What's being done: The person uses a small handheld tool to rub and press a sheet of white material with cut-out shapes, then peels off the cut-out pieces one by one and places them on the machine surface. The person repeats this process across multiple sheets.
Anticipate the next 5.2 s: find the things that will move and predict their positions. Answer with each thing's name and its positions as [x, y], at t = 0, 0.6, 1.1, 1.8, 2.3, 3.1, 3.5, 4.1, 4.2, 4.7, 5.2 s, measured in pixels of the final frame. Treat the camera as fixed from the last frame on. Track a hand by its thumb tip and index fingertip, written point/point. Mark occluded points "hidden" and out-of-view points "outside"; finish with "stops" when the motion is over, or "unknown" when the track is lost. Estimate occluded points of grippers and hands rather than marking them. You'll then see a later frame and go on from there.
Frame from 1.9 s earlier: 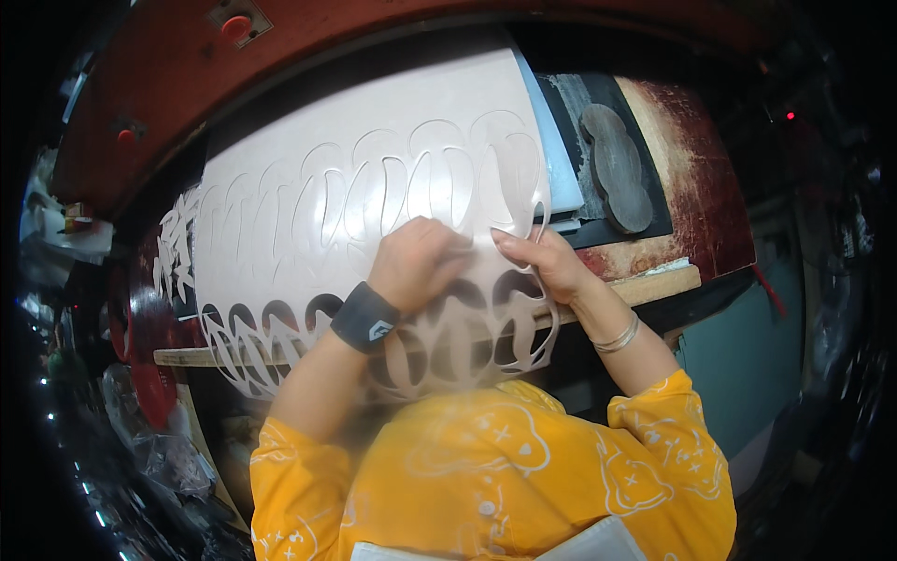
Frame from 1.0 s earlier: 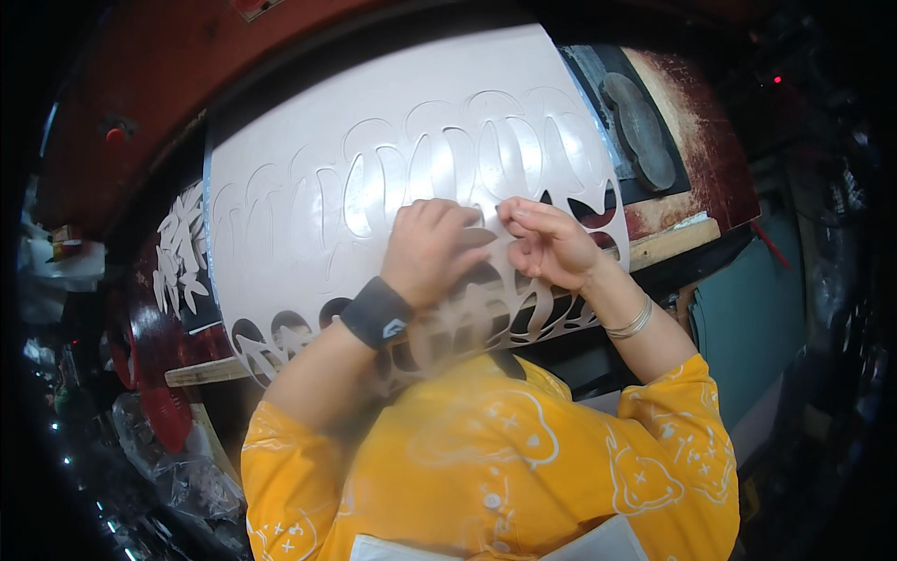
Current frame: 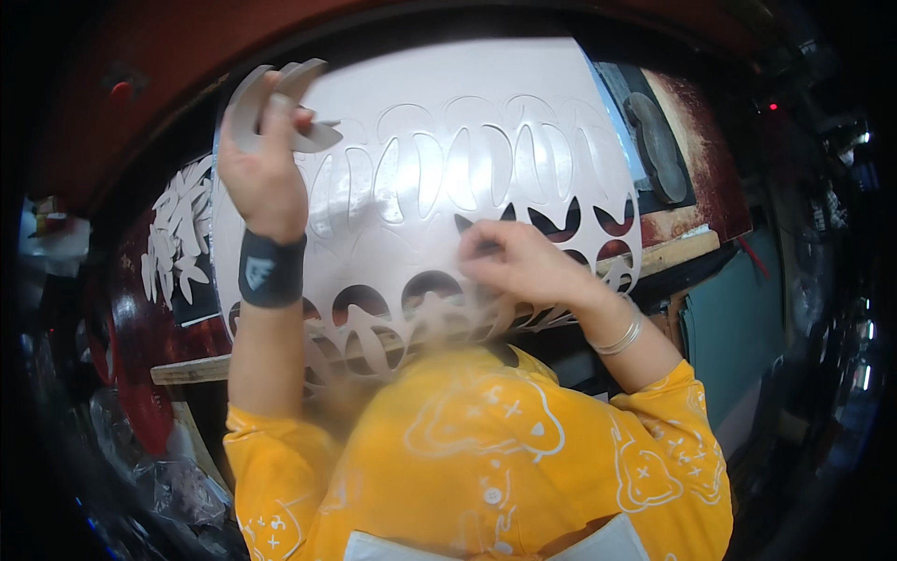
large white die-cut sheet: [428, 189] [413, 190] [420, 196] [392, 202] [396, 206] [374, 203] [340, 204] [365, 191] [358, 194] [372, 184] [376, 174]
bunch of white V-shaped cut-outs: [280, 109] [428, 231] [397, 197] [375, 262] [234, 225] [240, 245] [280, 287] [147, 250] [158, 241] [163, 232] [163, 232]
left hand: [293, 118]/[300, 95] [438, 249]/[433, 211] [408, 207]/[414, 196] [385, 270]/[378, 233] [256, 209]/[249, 191] [243, 245]/[243, 229] [277, 290]/[268, 262] [151, 245]/[151, 226] [157, 235]/[143, 212] [223, 203]/[250, 188] [240, 196]/[261, 182]
right hand: [470, 265]/[471, 260] [478, 252]/[479, 242] [456, 257]/[461, 253] [402, 245]/[394, 246] [413, 280]/[405, 266] [359, 288]/[355, 280] [299, 320]/[302, 312] [318, 317]/[318, 308] [315, 325]/[316, 314] [314, 345]/[295, 312] [253, 180]/[260, 166]

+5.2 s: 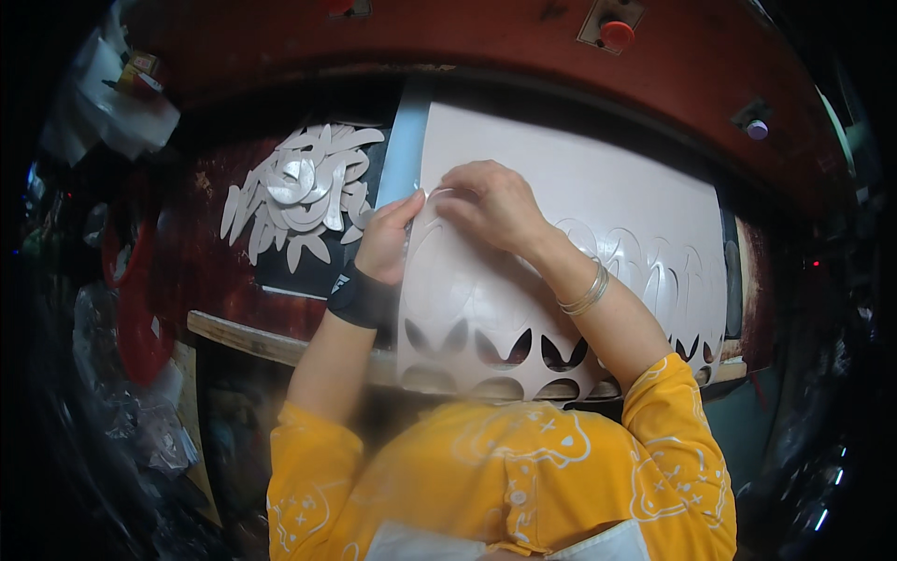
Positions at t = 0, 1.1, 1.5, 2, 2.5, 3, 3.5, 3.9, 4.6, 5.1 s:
large white die-cut sheet: [568, 245] [574, 258] [574, 257] [577, 262] [577, 263] [572, 264] [573, 263] [577, 265] [572, 263] [567, 259]
bunch of long white cut-outs: hidden [404, 393] [431, 258] [450, 254] [452, 488] [522, 219] [515, 289] [566, 296] [663, 246] [614, 248]
left hand: [415, 193]/[441, 190] [422, 214]/[444, 212] [402, 210]/[439, 209] [419, 234]/[441, 217] [440, 226]/[468, 217] [468, 227]/[492, 222] [478, 236]/[505, 234] [473, 243]/[514, 259] [519, 292]/[532, 274] [520, 265]/[525, 278]
right hand: [453, 190]/[458, 178] [431, 390]/[435, 365] [429, 272]/[450, 258] [450, 258]/[469, 250] [444, 410]/[453, 405] [533, 193]/[546, 190] [514, 299]/[510, 279] [574, 277]/[575, 263] [679, 219]/[662, 201] [635, 221]/[631, 212]

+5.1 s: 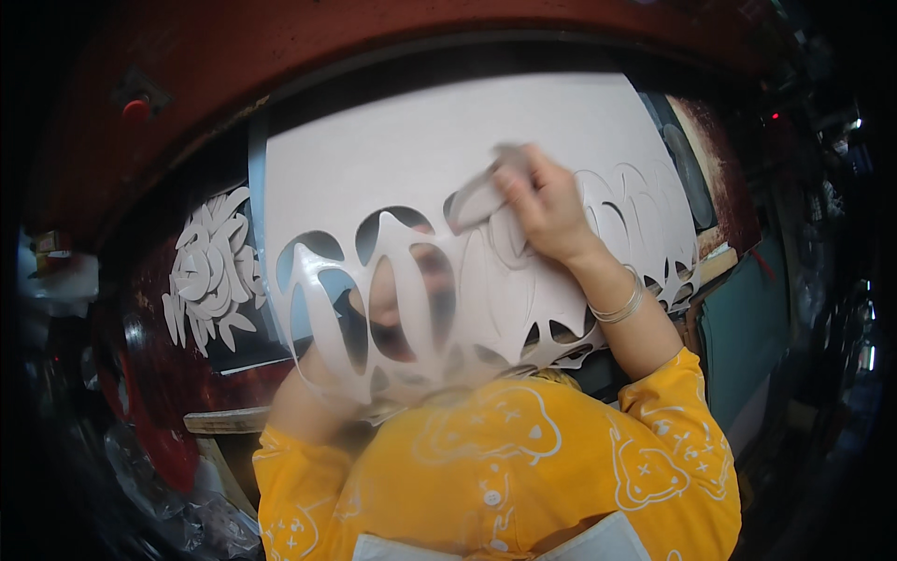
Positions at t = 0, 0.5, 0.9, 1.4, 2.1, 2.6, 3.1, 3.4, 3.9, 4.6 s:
large white die-cut sheet: [469, 224] [474, 223] [476, 225] [473, 221] [477, 215] [485, 218] [494, 216] [494, 221] [491, 221] [513, 217]
bunch of long white cut-outs: [498, 201] [476, 292] [536, 262] [687, 195] [619, 229] [728, 233] [564, 261] [569, 255] [566, 267] [628, 188]
left hand: [421, 254]/[433, 264] [449, 285]/[466, 245] [459, 246]/[488, 236] [476, 239]/[502, 236] [491, 201]/[528, 196] [501, 195]/[531, 180] [496, 206]/[522, 184] [493, 214]/[526, 196] [484, 217]/[514, 204] [254, 340]/[267, 344]
right hand: [507, 161]/[506, 150] [469, 310]/[476, 275] [532, 238]/[541, 229] [702, 157]/[667, 127] [612, 180]/[600, 181] [728, 222]/[701, 205] [559, 256]/[580, 227] [563, 246]/[577, 220] [558, 262]/[576, 237] [654, 154]/[636, 159]

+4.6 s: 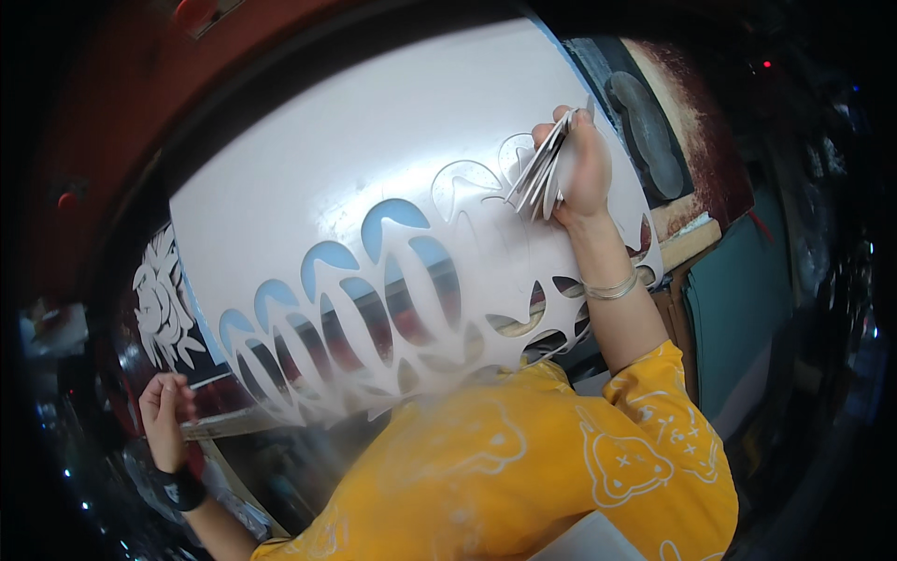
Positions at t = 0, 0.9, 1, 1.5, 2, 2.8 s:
large white die-cut sheet: [399, 217] [412, 224] [412, 223] [413, 214] [404, 216] [437, 209]
bunch of long white cut-outs: [548, 161] [486, 264] [600, 250] [522, 233] [471, 182] [569, 218]
left hand: [186, 369]/[200, 369] [436, 223]/[476, 233] [431, 222]/[473, 248] [435, 210]/[456, 241] [418, 213]/[473, 194] [528, 191]/[568, 205]
right hand: [582, 112]/[556, 123] [494, 258]/[503, 237] [603, 234]/[588, 211] [522, 212]/[532, 185] [448, 159]/[460, 140] [554, 208]/[557, 181]

